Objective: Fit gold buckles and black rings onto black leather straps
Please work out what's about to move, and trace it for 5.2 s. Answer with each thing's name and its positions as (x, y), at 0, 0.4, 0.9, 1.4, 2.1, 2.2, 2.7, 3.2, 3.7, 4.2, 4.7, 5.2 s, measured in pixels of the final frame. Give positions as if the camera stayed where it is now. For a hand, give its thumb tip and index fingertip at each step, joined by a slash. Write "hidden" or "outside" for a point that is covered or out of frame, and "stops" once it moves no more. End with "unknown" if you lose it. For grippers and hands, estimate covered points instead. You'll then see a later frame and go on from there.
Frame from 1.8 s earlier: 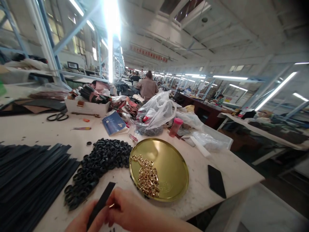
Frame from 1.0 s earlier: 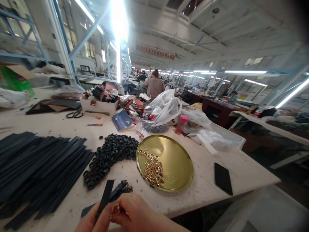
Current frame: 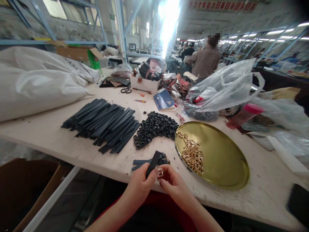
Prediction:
black leather strap: (154, 167) (154, 168) (157, 177) (157, 181) (157, 177) (157, 178) (156, 173) (149, 157) (152, 159) (152, 173) (155, 172) (152, 175)
gold buckle: (160, 173) (160, 174) (158, 178) (154, 181) (152, 180) (153, 181) hidden hidden hidden hidden (154, 172) (155, 172)
black ring: hidden hidden hidden hidden hidden hidden hidden (166, 138) (157, 156) hidden hidden hidden
right hand: (159, 182)/(159, 176) (157, 180)/(160, 181) (165, 170)/(165, 167) (156, 182)/(157, 180) (161, 172)/(159, 178) (161, 175)/(159, 179) (158, 171)/(157, 179) (167, 139)/(166, 140) (157, 153)/(153, 157) (156, 167)/(150, 169) (160, 170)/(154, 173) (156, 169)/(158, 175)

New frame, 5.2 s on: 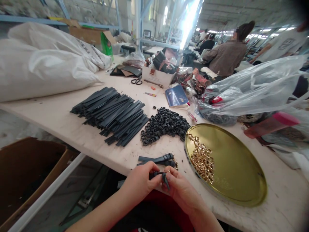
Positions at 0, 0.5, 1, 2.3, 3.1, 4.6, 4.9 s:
black leather strap: (159, 176) (162, 181) (164, 194) (161, 171) stops
gold buckle: (164, 174) (170, 182) (177, 191) hidden hidden (180, 170) (180, 170)
black ring: hidden (164, 181) (172, 190) hidden hidden (177, 171) (177, 171)
black leather strap: hidden hidden hidden hidden hidden (147, 151) (139, 146)
left hand: (162, 176)/(160, 175) (167, 188)/(165, 185) (167, 206)/(169, 199) (134, 135)/(133, 136) (140, 124)/(137, 124) (152, 149)/(153, 145) (144, 137)/(145, 146)
right hand: (166, 173)/(167, 178) (166, 178)/(167, 178) (166, 197)/(167, 195) (162, 168)/(167, 155) (165, 166)/(167, 156) (158, 183)/(159, 197) (162, 141)/(161, 142)

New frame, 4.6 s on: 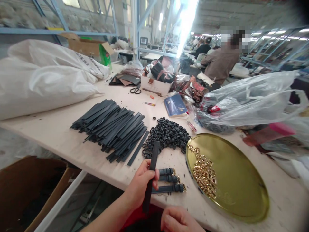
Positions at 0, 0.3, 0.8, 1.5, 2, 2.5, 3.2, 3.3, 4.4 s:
black leather strap: (152, 174) (143, 168) (144, 174) (177, 176) (170, 169) (169, 175) (177, 167) (176, 169) (170, 184)
black ring: hidden (165, 157) (163, 150) (174, 177) hidden hidden hidden hidden hidden
gold buckle: hidden hidden hidden hidden hidden (191, 163) (183, 172) (182, 175) (180, 179)
left hand: (156, 172)/(157, 167) (147, 159)/(149, 167) (151, 164)/(154, 165) (176, 179)/(177, 173) (170, 170)/(171, 176) (171, 180)/(169, 185) (182, 172)/(181, 172) (181, 175)/(178, 177) (184, 181)/(181, 191)
right hand: (163, 208)/(165, 222) (165, 158)/(164, 159) (163, 152)/(164, 156) (174, 181)/(174, 177) (191, 148)/(188, 144) (191, 163)/(193, 162) (182, 176)/(179, 168) (181, 175)/(179, 172) (180, 190)/(176, 168)

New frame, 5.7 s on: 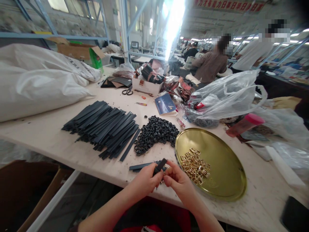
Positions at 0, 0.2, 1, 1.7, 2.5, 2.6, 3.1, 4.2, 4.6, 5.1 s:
black leather strap: (159, 168) (159, 166) (162, 171) (161, 173) (155, 154) (151, 152) (158, 166) (159, 173) (159, 178) (164, 181)
gold buckle: (165, 171) (164, 171) (159, 172) (158, 171) hidden hidden hidden (165, 165) (166, 172) hidden
black ring: hidden hidden hidden hidden (171, 140) (166, 143) (160, 165) (160, 169) hidden hidden
left hand: (165, 169)/(162, 176) (158, 167)/(157, 176) (160, 174)/(160, 182) (160, 173)/(158, 182) (156, 159)/(155, 164) (154, 156)/(153, 161) (158, 168)/(158, 173) (160, 176)/(158, 175) (160, 180)/(160, 180) (162, 183)/(162, 182)
right hand: (164, 175)/(163, 162) (166, 170)/(165, 166) (162, 171)/(161, 173) (163, 174)/(162, 175) (170, 143)/(169, 145) (166, 145)/(165, 148) (162, 166)/(161, 163) (162, 169)/(163, 175) (159, 172)/(162, 169) (161, 178)/(161, 179)

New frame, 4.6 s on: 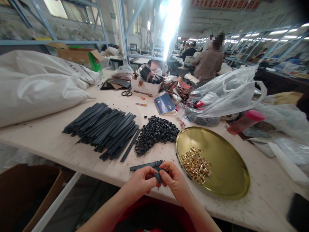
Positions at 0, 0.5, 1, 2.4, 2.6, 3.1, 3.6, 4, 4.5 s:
black leather strap: (158, 176) (163, 179) (163, 187) (142, 169) (143, 172) (157, 167) (157, 167) (157, 167) hidden
black leather strap: (131, 146) (131, 146) (131, 146) (131, 146) (133, 137) (144, 167) (146, 170) (137, 151) (153, 187)
black ring: hidden hidden hidden hidden hidden (166, 138) (164, 138) (165, 146) (167, 160)
left hand: (160, 180)/(161, 179) (162, 182)/(163, 181) (160, 191)/(164, 185) (139, 153)/(137, 155) (129, 146)/(130, 146) (149, 165)/(153, 160) (153, 170)/(158, 163) (148, 158)/(148, 154) (156, 180)/(163, 179)
right hand: (160, 171)/(162, 169) (162, 177)/(162, 179) (162, 186)/(161, 189) (158, 163)/(157, 165) (158, 164)/(157, 163) (166, 140)/(165, 138) (165, 139)/(163, 138) (165, 147)/(166, 149) (167, 156)/(168, 158)

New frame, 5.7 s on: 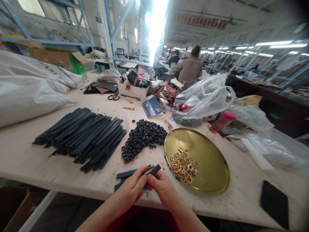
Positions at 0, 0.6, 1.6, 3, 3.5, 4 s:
black leather strap: (152, 173) (147, 170) (151, 172) (149, 182) (151, 181) (142, 169)
gold buckle: hidden hidden (148, 173) (147, 184) (148, 185) hidden
left hand: (146, 176)/(149, 171) (147, 175)/(147, 180) (149, 178)/(150, 183) (146, 187)/(144, 194) (151, 190)/(145, 194) (143, 170)/(145, 173)
right hand: (148, 175)/(146, 176) (178, 154)/(175, 157) (150, 174)/(147, 167) (148, 182)/(150, 186) (149, 182)/(153, 186) (155, 149)/(153, 153)

